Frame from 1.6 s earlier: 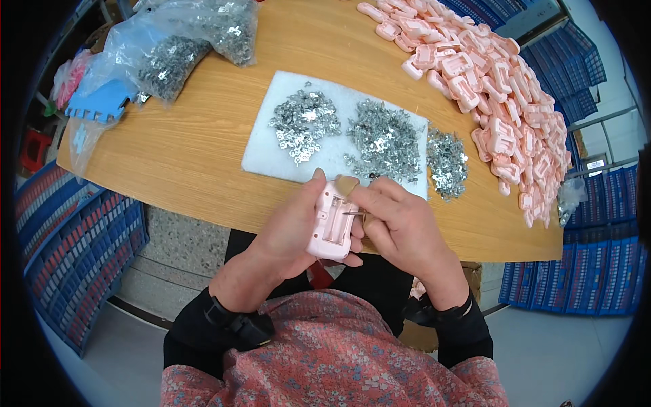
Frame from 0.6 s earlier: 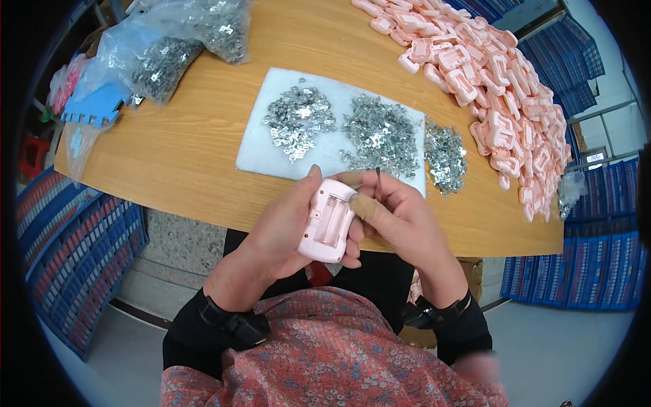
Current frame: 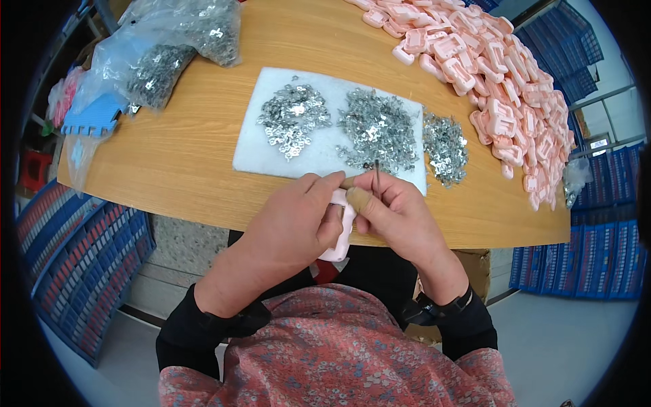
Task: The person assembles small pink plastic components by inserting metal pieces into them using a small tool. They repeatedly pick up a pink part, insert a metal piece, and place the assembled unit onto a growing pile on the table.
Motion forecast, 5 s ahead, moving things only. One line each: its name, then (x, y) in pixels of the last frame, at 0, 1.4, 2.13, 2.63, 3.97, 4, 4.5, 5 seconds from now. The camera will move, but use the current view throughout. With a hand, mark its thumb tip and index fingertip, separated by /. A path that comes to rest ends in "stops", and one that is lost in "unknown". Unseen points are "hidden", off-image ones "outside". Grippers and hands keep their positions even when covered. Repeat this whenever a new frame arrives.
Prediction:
pink plastic battery housing: (339, 226) (360, 193) (358, 220) (358, 209) (354, 220) (354, 220) (357, 218) (363, 228)
thin metal hand tool: (377, 179) (383, 224) (432, 190) (409, 221) (373, 202) (376, 202) (367, 224) (408, 188)
small metal battery contact: hidden hidden (423, 179) (389, 221) (362, 197) (362, 197) hidden hidden
left hand: (331, 202)/(341, 176) (345, 184)/(348, 164) (359, 181)/(383, 196) (379, 213)/(384, 186) (343, 173)/(381, 199) (343, 173)/(381, 200) (349, 171)/(384, 198) (352, 181)/(378, 190)
right hand: (352, 194)/(344, 193) (363, 224)/(385, 190) (432, 194)/(434, 182) (408, 225)/(406, 210) (381, 212)/(381, 196) (382, 212)/(381, 196) (383, 229)/(369, 201) (382, 203)/(371, 198)

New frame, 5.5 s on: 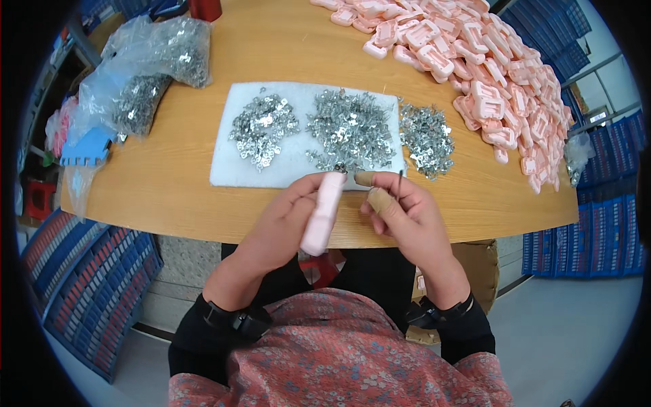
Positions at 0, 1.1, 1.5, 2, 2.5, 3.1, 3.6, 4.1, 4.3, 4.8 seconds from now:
pink plastic battery housing: (322, 214) (418, 258) hidden hidden hidden hidden hidden hidden hidden hidden
thin metal hand tool: (400, 187) (474, 257) (482, 266) (505, 241) (480, 122) (417, 69) hidden hidden hidden (478, 99)
left hand: (327, 201)/(339, 181) (415, 250)/(414, 227) (397, 85)/(390, 75) (490, 131)/(502, 115) (452, 103)/(465, 82) (366, 57)/(376, 35) (363, 54)/(376, 33) (395, 69)/(403, 60) (370, 55)/(378, 50) (409, 75)/(409, 71)
right hand: (370, 201)/(358, 191) (434, 253)/(428, 237) (475, 263)/(476, 260) (497, 236)/(507, 228) (468, 127)/(488, 108) (406, 84)/(421, 53) (466, 118)/(473, 104) (429, 95)/(438, 73) (417, 80)/(419, 68) (469, 104)/(467, 112)

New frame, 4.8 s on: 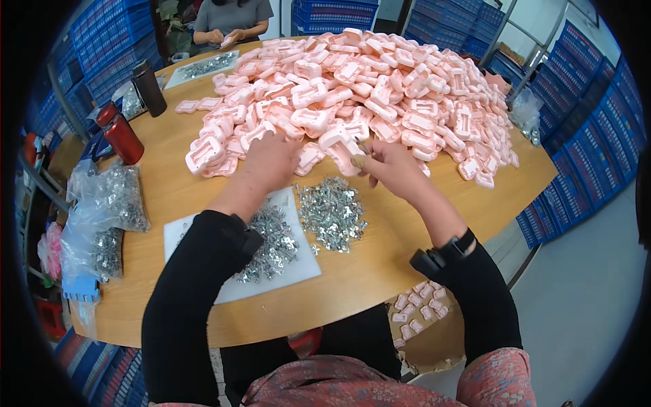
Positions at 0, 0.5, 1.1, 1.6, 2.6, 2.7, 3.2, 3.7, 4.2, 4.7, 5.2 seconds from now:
thin metal hand tool: (364, 149) (354, 266) (345, 327) (321, 252) (341, 280) (348, 275) (345, 263) (317, 296) (336, 292) (320, 290) (329, 281)
pink plastic battery housing: (342, 150) (322, 273) (306, 350) (286, 310) (301, 308) (300, 306) (299, 310) (299, 314) (304, 317) (298, 325) (309, 322)
small metal battery contact: hidden hidden hidden (311, 252) (318, 283) (315, 278) (322, 282) (298, 300) hidden hidden hidden
left hand: (295, 157)/(298, 151) (297, 252)/(321, 249) (313, 339)/(331, 321) (272, 289)/(301, 275) (312, 287)/(317, 283) (310, 283)/(315, 280) (289, 275)/(322, 280) (281, 275)/(321, 293) (285, 276)/(324, 296) (282, 283)/(320, 289) (296, 312)/(310, 286)
right hand: (355, 161)/(360, 166) (339, 281)/(334, 284) (329, 348)/(326, 339) (327, 253)/(323, 246) (337, 287)/(329, 275) (336, 286)/(330, 274) (328, 279)/(330, 277) (319, 313)/(314, 297) (314, 298)/(317, 287) (304, 304)/(301, 298) (310, 298)/(311, 297)

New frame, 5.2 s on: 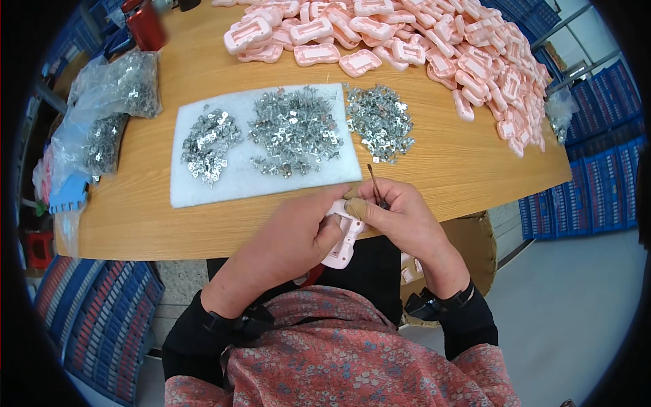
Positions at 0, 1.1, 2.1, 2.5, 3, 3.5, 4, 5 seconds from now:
thin metal hand tool: (376, 188) (319, 237) (377, 240) (334, 169) (333, 200) (342, 192) (363, 193) (314, 218)
pink plastic battery housing: (342, 235) (296, 204) (321, 240) (280, 230) (280, 198) (284, 200) (287, 212) (305, 219)
small metal battery contact: hidden hidden hidden (317, 165) (310, 195) (314, 196) (326, 196) hidden
left hand: (330, 220)/(350, 192) (294, 176)/(311, 167) (285, 211)/(302, 174) (268, 192)/(309, 204) (302, 194)/(304, 164) (309, 202)/(308, 167) (266, 168)/(313, 171) (288, 178)/(330, 192)
right hand: (351, 204)/(349, 205) (319, 243)/(314, 209) (353, 256)/(351, 237) (333, 177)/(331, 163) (329, 204)/(328, 191) (338, 201)/(337, 187) (337, 205)/(336, 190) (328, 217)/(312, 196)

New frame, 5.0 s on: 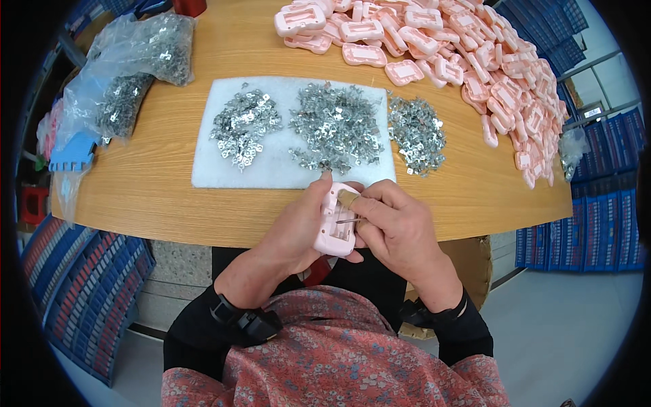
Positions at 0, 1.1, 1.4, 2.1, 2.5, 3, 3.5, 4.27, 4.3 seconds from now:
thin metal hand tool: (350, 220) (384, 212) (372, 198) (299, 143) (276, 144) (308, 184) (342, 170) (345, 180) (345, 176)
pink plastic battery housing: (338, 220) (308, 214) (305, 229) (237, 226) (228, 226) (256, 188) (277, 190) (289, 197) (290, 199)
small metal battery contact: hidden hidden hidden hidden (259, 143) (283, 187) (302, 170) hidden hidden
left hand: (325, 175)/(364, 196) (314, 190)/(341, 186) (309, 207)/(340, 203) (226, 204)/(260, 188) (201, 195)/(234, 184) (269, 184)/(267, 151) (256, 162)/(286, 145) (269, 167)/(303, 159) (269, 167)/(304, 159)
right hand: (363, 221)/(352, 198) (351, 208)/(351, 179) (337, 208)/(345, 204) (298, 153)/(296, 144) (277, 151)/(278, 142) (302, 191)/(297, 173) (317, 179)/(317, 166) (324, 183)/(318, 159) (323, 183)/(319, 158)

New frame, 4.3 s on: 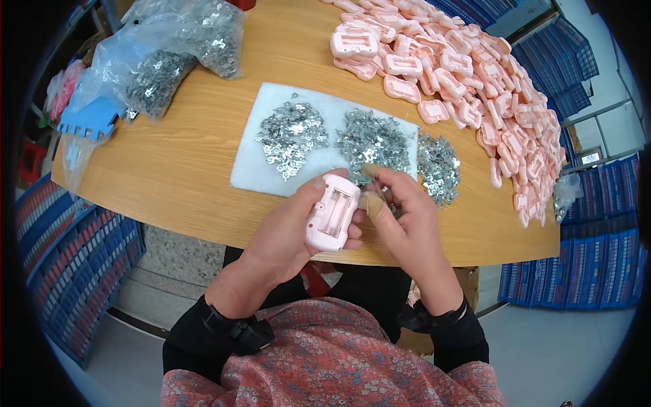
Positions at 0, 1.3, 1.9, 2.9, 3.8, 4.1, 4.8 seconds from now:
thin metal hand tool: (388, 200) (375, 205) (407, 232) (474, 264) (454, 240) (454, 240) hidden
pink plastic battery housing: (332, 213) (314, 237) (351, 259) hidden hidden hidden hidden
pink plastic battery housing: (354, 42) (354, 42) (354, 42) (354, 42) (318, 50) (316, 48) (423, 181)
left hand: (320, 181)/(347, 178) (322, 210)/(352, 222) (353, 226)/(381, 252) (369, 96)/(358, 100) (339, 45)/(333, 18) (317, 66)/(309, 30) (409, 187)/(411, 158)
right hand: (367, 203)/(366, 180) (354, 221)/(348, 206) (391, 244)/(382, 234) (468, 256)/(470, 253) (447, 233)/(449, 232) (446, 231)/(448, 229) (441, 215)/(429, 208)

